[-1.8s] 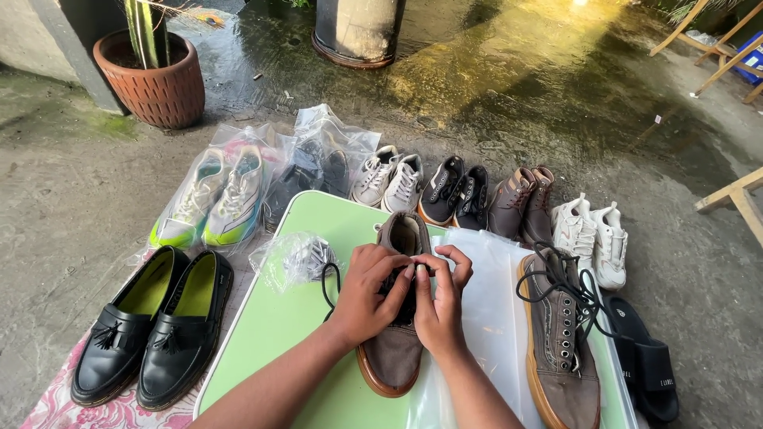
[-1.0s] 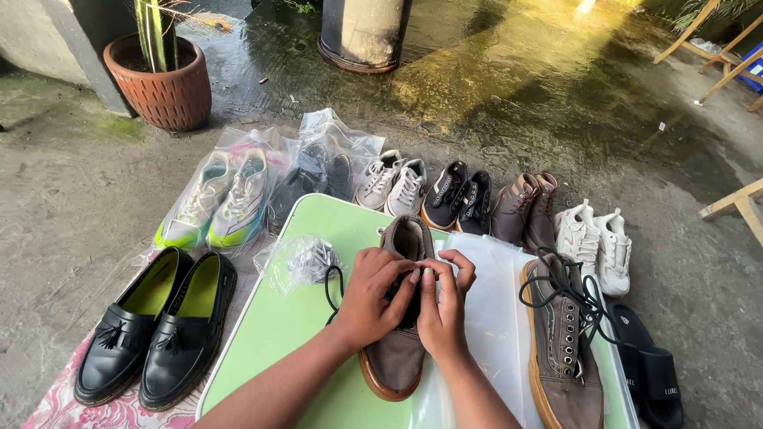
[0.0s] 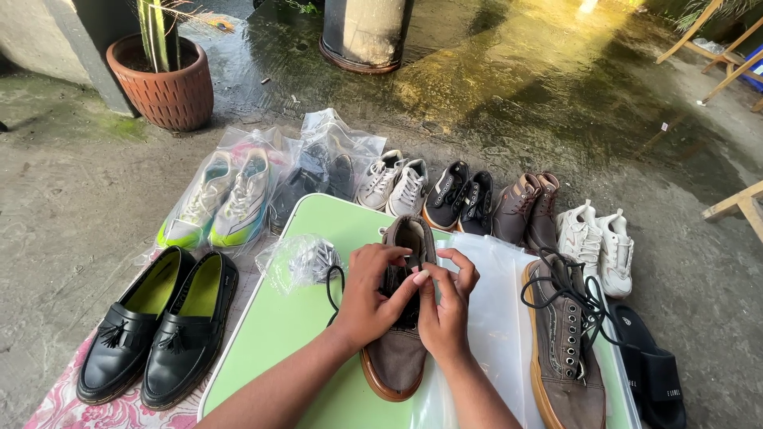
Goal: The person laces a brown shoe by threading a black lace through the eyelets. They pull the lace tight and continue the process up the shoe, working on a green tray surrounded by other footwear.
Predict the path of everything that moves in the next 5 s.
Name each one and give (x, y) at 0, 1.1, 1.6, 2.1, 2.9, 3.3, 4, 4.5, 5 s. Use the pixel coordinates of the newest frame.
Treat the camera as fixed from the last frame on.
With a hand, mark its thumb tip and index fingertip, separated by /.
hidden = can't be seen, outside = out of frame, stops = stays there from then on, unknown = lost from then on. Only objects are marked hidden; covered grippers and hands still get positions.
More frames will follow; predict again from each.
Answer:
black shoelace: (405, 284) (404, 289) (373, 292) (374, 294) (402, 286) stops
left hand: (420, 276)/(411, 255) (403, 264)/(395, 251) unknown

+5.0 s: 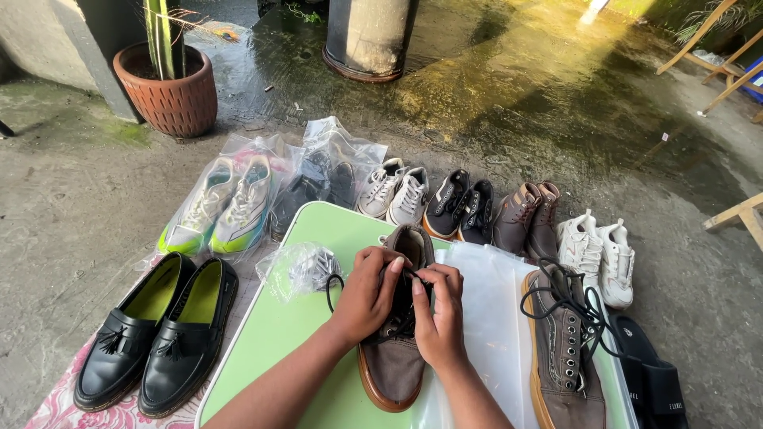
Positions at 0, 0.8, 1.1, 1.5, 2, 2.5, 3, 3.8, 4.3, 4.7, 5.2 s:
black shoelace: (403, 296) (405, 296) (404, 299) (402, 297) (402, 303) (404, 296) (398, 295) (395, 294) (394, 292) (389, 283) (386, 287)
left hand: (397, 264)/(402, 266) (406, 270)/(408, 272) (408, 270)/(404, 254) (405, 265)/(405, 263) (418, 277)/(416, 271) (409, 266)/(408, 262) (397, 252)/(395, 256) (394, 259)/(392, 255) (399, 258)/(396, 260) (409, 272)/(403, 270) (415, 276)/(410, 271)

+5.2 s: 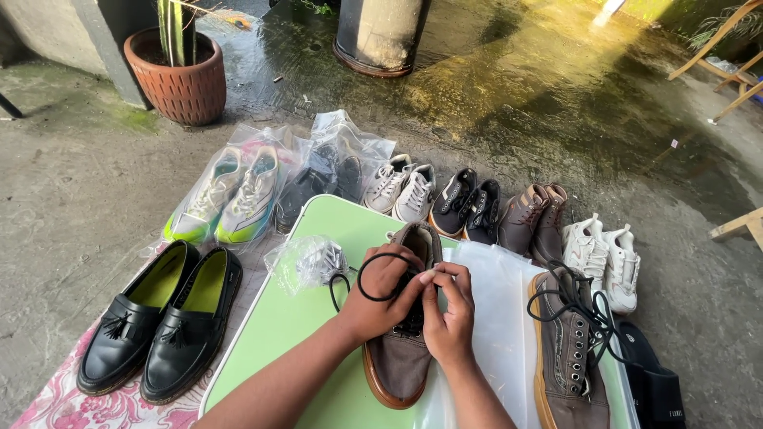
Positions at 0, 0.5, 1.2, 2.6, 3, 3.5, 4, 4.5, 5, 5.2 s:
black shoelace: (396, 284) (395, 284) (403, 279) (414, 285) (414, 279) (420, 280) (420, 289) (420, 289) (417, 292) (425, 288)
left hand: (426, 275)/(421, 269) (430, 272)/(422, 277) (410, 254)/(409, 263) (418, 262)/(416, 270) (413, 258)/(414, 269) (416, 260)/(415, 271) (421, 268)/(418, 275) stops
right hand: (431, 282)/(424, 277) (428, 282)/(423, 276) (414, 285)/(423, 270) (446, 284)/(451, 275) (459, 284)/(456, 282) (469, 284)/(462, 280) (443, 282)/(456, 265) (432, 285)/(437, 269) (433, 282)/(429, 274) (463, 279)/(460, 273)

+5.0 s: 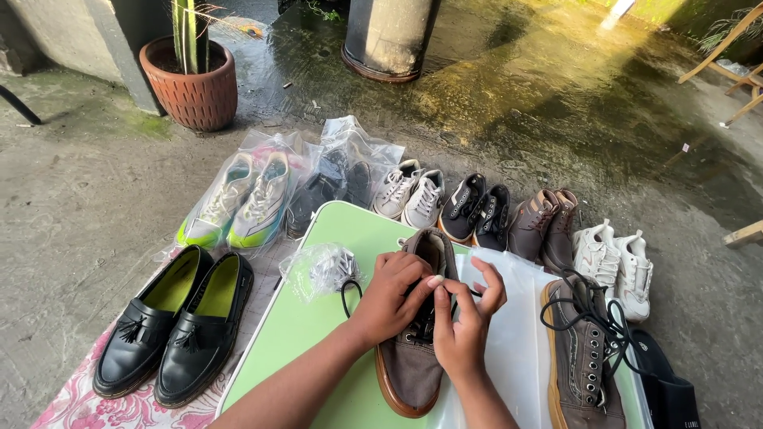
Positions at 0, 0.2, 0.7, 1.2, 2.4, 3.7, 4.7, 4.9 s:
left hand: (435, 280)/(431, 285) (435, 278)/(425, 287) (435, 278)/(425, 287) (433, 276)/(424, 286) (416, 268)/(408, 282) (406, 302)/(407, 309) (406, 289)/(406, 279) (402, 306)/(399, 284)
right hand: (445, 290)/(440, 282) (475, 288)/(472, 282) (475, 291)/(469, 286) (470, 295)/(463, 294) (444, 295)/(451, 302) (507, 301)/(519, 285) (535, 287)/(540, 279) (492, 312)/(490, 315)

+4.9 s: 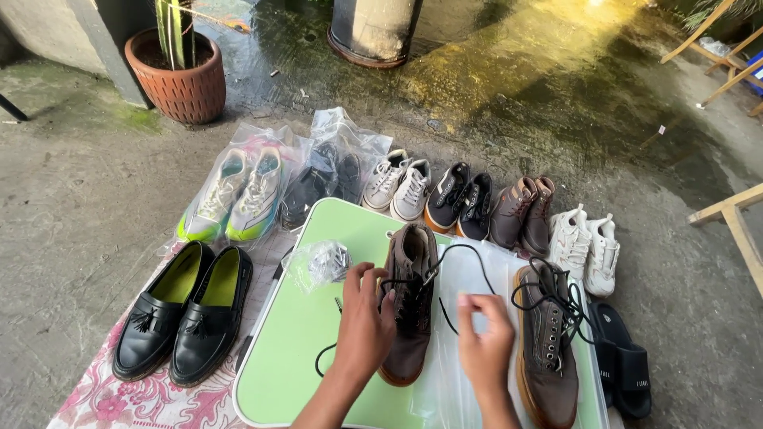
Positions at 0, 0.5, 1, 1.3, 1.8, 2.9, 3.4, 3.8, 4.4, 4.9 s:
black shoelace: (417, 284) (413, 288) (418, 284) (417, 285) (416, 291) (415, 292) (414, 300) (418, 301) (415, 295) (419, 284)
left hand: (390, 296)/(388, 277) (403, 296)/(402, 292) (419, 287)/(421, 281) (410, 286)/(411, 285) (409, 290)/(416, 287) (379, 283)/(391, 285) (377, 290)/(393, 292) (405, 306)/(416, 315) (407, 298)/(403, 291) (372, 264)/(393, 275)
right hand: (467, 299)/(467, 301) (424, 262)/(427, 261) (414, 295)/(411, 295) (415, 299)/(411, 293) (425, 307)/(419, 297) (452, 312)/(454, 296) (462, 313)/(458, 318) (443, 322)/(438, 329) (425, 305)/(439, 294) (505, 293)/(487, 311)

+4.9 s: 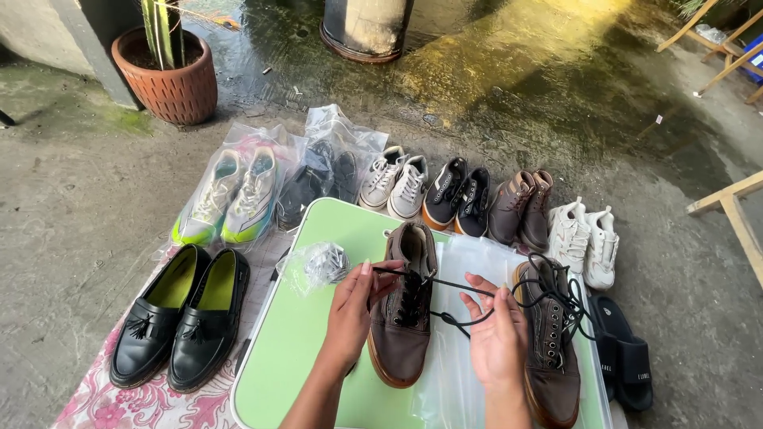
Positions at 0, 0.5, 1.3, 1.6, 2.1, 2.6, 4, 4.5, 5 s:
black shoelace: (417, 284) (421, 290) (436, 293) (437, 290) (438, 284) (442, 296) (440, 295) (426, 300) (423, 305)
left hand: (369, 265)/(390, 276) (403, 297)/(417, 309) (424, 291)/(422, 286) (421, 290)/(418, 285) (443, 313)/(445, 301) (409, 312)/(432, 276) (433, 315)/(441, 291) (418, 312)/(418, 288) (392, 307)/(390, 280)
right hand: (504, 291)/(487, 309) (418, 302)/(432, 277) (562, 293)/(551, 287) (520, 283)/(503, 265) (421, 304)/(414, 268) (416, 288)/(413, 271) (450, 299)/(441, 284) (448, 308)/(435, 298) (452, 316)/(441, 301)

